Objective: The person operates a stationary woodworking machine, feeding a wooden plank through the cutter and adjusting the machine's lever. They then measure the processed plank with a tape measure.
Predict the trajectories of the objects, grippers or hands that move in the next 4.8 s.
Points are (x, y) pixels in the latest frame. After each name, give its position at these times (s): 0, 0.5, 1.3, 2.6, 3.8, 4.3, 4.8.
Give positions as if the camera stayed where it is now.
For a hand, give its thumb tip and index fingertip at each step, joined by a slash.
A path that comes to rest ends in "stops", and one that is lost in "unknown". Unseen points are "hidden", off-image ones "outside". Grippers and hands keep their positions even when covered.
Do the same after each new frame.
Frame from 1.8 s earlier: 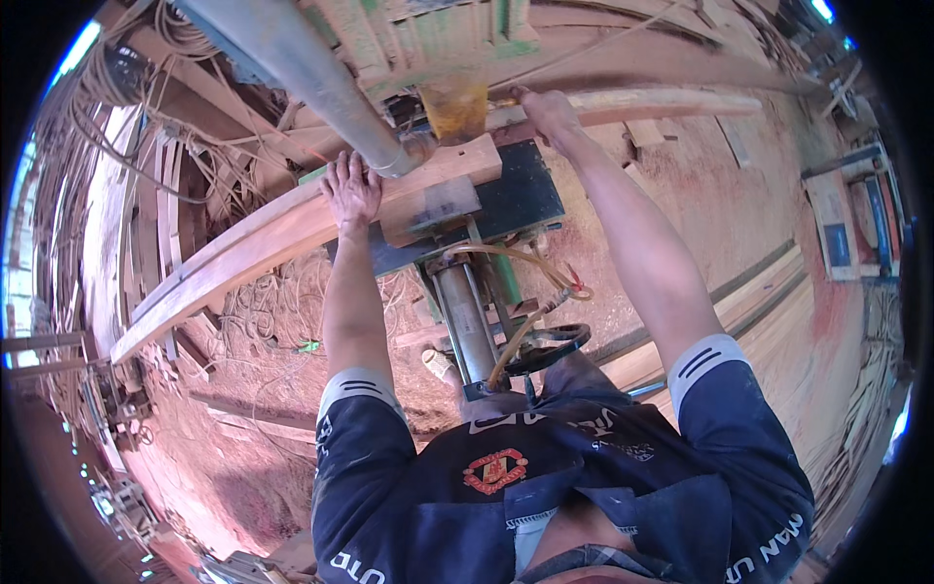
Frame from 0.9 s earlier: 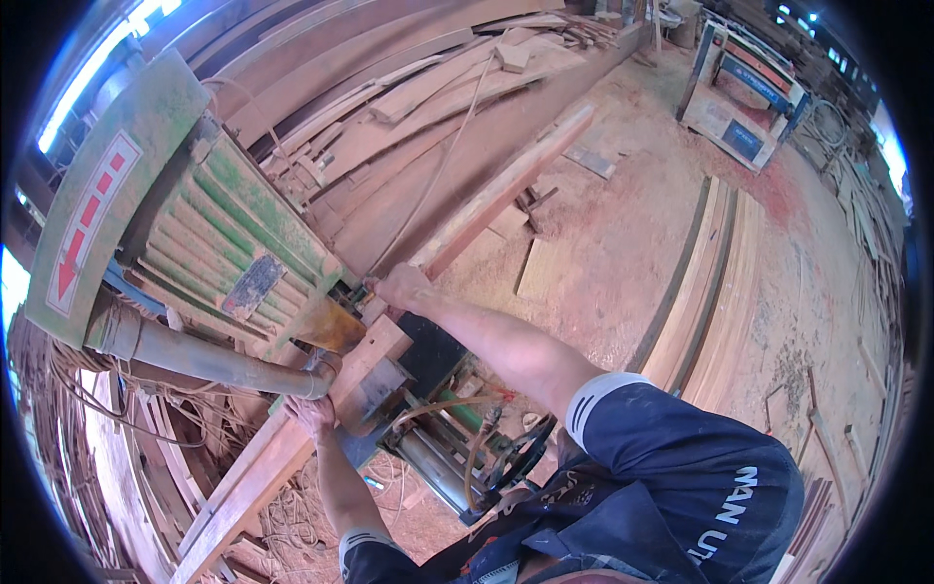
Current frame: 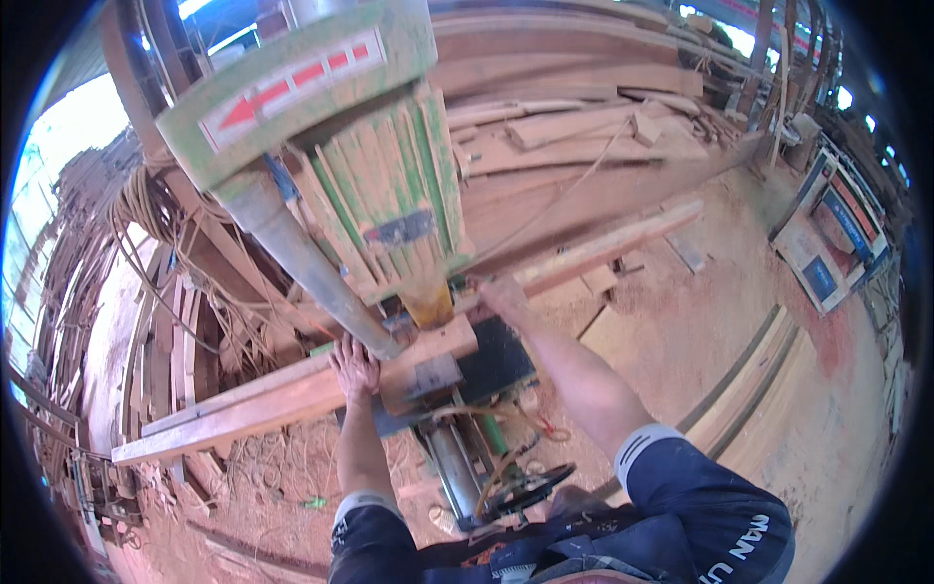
long wooden plank: (299, 400) (306, 390) (342, 385) (344, 382) (330, 386) stops
left hand: (371, 352)/(355, 336) (364, 352)/(347, 334) (425, 327)/(419, 315) (420, 317)/(412, 303) (398, 311)/(402, 295) (403, 313)/(402, 294) (391, 307)/(400, 289)
right hand: (471, 279)/(477, 294) (465, 277)/(472, 282) (474, 279)/(483, 288) (475, 278)/(483, 291) (491, 266)/(491, 294) (481, 259)/(482, 268) (477, 262)/(480, 265)

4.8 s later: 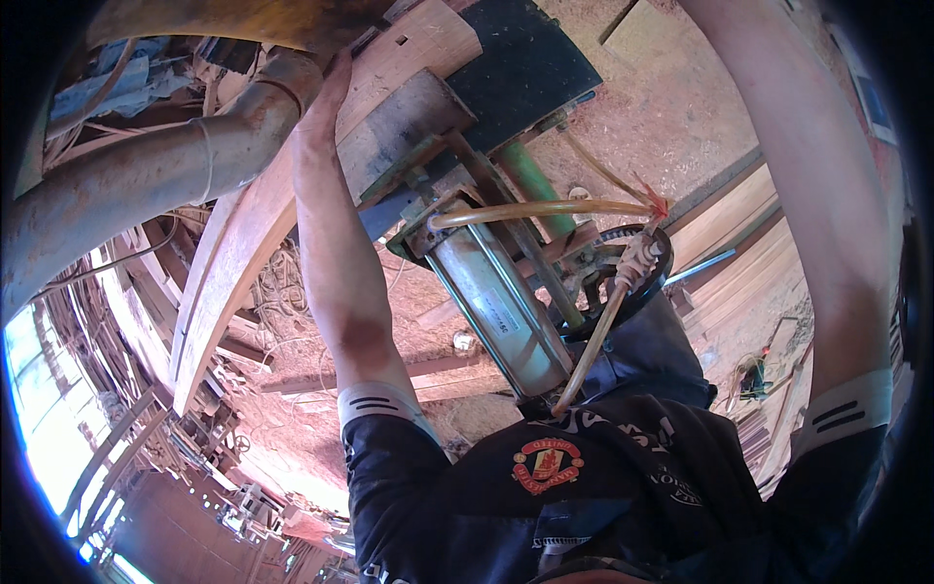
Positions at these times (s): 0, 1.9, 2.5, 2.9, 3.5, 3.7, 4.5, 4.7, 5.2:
long wooden plank: (263, 212) (266, 221) (276, 200) (275, 197) (261, 243) (405, 32) stops
yellow bent lever handle: hidden hidden outside outside outside outside (430, 0) (441, 3) outside
left hand: (305, 45)/(307, 13) (328, 54)/(317, 35) (334, 49)/(317, 35) (332, 48)/(324, 36) (327, 103)/(321, 90) (314, 301)/(328, 277) (413, 41)/(457, 5) (411, 46)/outside (443, 1)/outside
right hand: outside outside outside outside outside outside outside/(493, 21) (446, 13)/(474, 28) outside

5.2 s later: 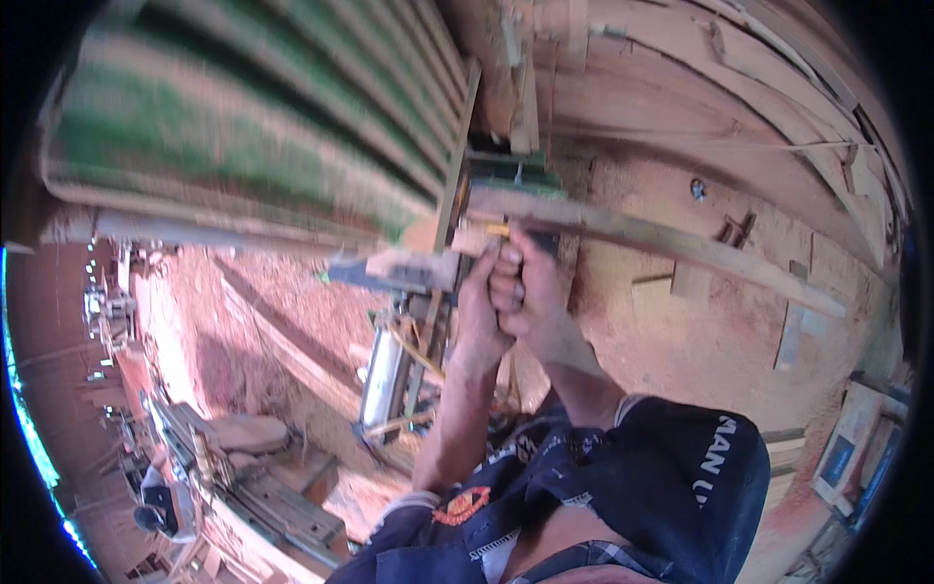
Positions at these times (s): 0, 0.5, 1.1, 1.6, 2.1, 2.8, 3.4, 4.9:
long wooden plank: (467, 241) (467, 241) (306, 208) (359, 190) (359, 190) (313, 195) (340, 209) (340, 209)
yellow bent lever handle: (506, 231) (511, 253) stops
left hand: (489, 246)/(506, 258) (284, 404)/(292, 389) (356, 239)/(367, 224) (468, 107)/(468, 91) (480, 84)/(479, 58) (391, 174)/(395, 162) (425, 130)/(434, 124) (371, 390)/(377, 391)
right hand: (516, 224)/(516, 257) (565, 303)/(553, 332) (459, 422)/(481, 411) (479, 435)/(499, 422) (463, 443)/(487, 426) (430, 431)/(460, 425) (437, 437)/(469, 428) (426, 432)/(459, 427)

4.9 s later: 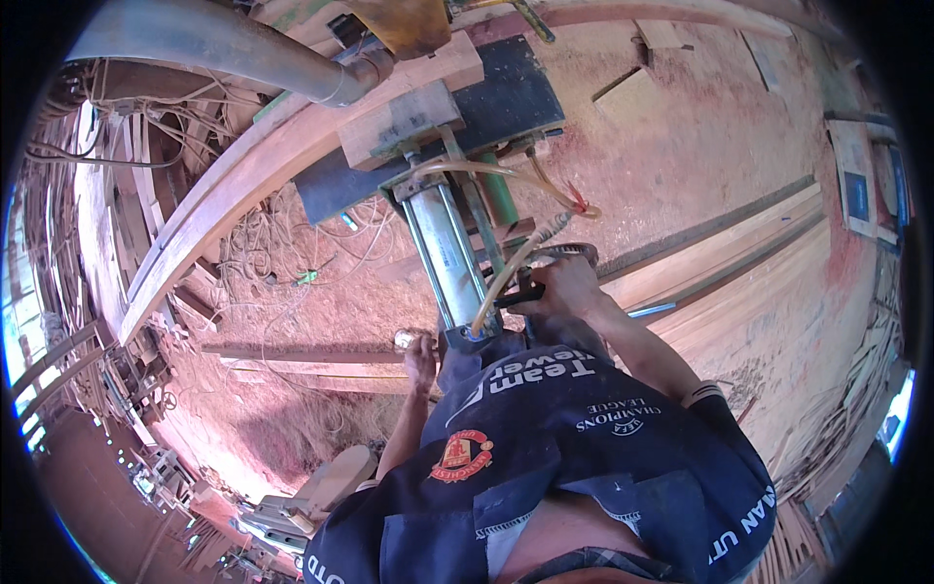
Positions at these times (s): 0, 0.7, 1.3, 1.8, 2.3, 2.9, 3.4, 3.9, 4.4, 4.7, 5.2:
left hand: (422, 334)/(427, 333) (506, 291)/(509, 271) (493, 285)/(500, 265) (487, 285)/(497, 267) (490, 284)/(499, 269) (493, 290)/(500, 270) (488, 291)/(496, 270) (490, 294)/(500, 273) (496, 300)/(503, 277) stops
right hand: (515, 314)/(542, 289) (551, 297)/(569, 273) (553, 296)/(559, 264) (552, 297)/(567, 273) (550, 297)/(568, 275) (551, 300)/(571, 275) (556, 300)/(573, 276) (551, 302)/(571, 276) (550, 300)/(569, 275) (552, 299)/(570, 275) (553, 302)/(562, 267)

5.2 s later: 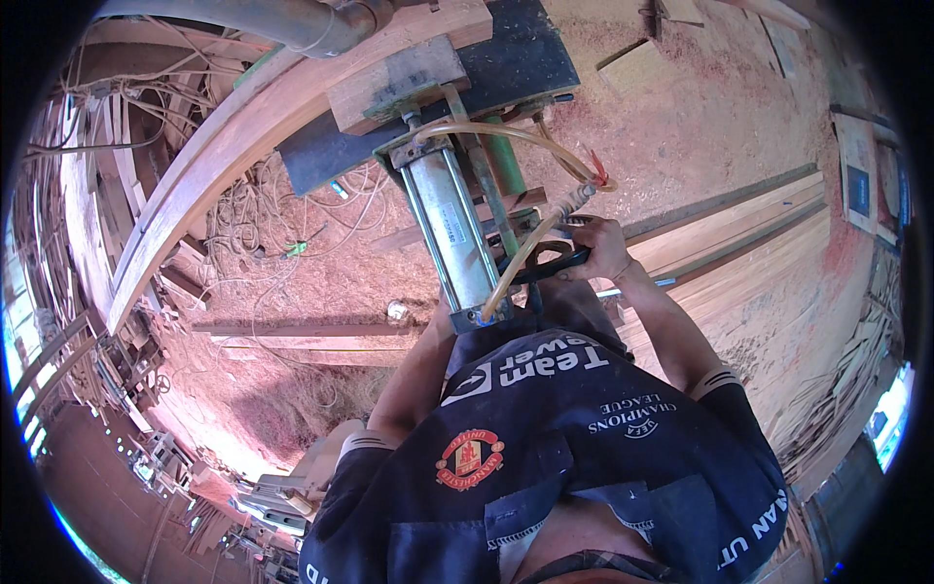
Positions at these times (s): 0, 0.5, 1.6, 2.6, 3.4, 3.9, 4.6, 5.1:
long wooden plank: (270, 121) (270, 121) (270, 121) (270, 121) (258, 128) (250, 137) stops
left hand: (498, 268)/(505, 252) (496, 274)/(504, 264) (278, 128)/(297, 119) outside (388, 27)/(381, 1) (319, 45)/(300, 31) (309, 39)/(291, 33) (312, 42)/(291, 33)
right hand: (559, 277)/(569, 240) (558, 277)/(579, 251) (641, 128)/(637, 136) (543, 33)/(562, 31) outside outside outside outside

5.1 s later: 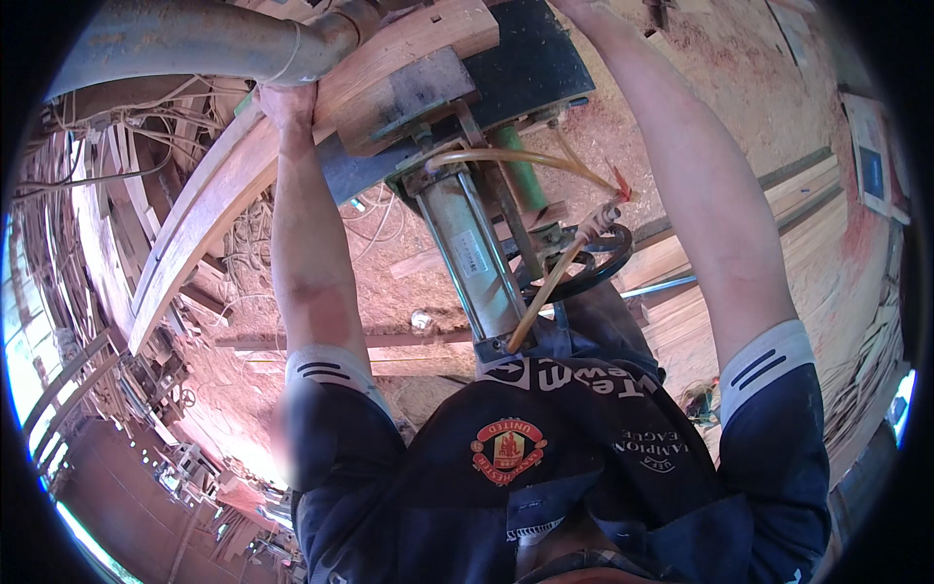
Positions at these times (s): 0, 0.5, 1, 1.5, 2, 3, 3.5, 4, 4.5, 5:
long wooden plank: (258, 158) (261, 161) (259, 159) (260, 158) (260, 159) (281, 143) (282, 138) (285, 134) stops
left hand: (313, 60)/(290, 53) (309, 61)/(288, 54) (312, 59)/(288, 51) (314, 59)/(293, 52) (313, 61)/(289, 53) (379, 12)/outside (377, 2)/outside (380, 3)/outside stops

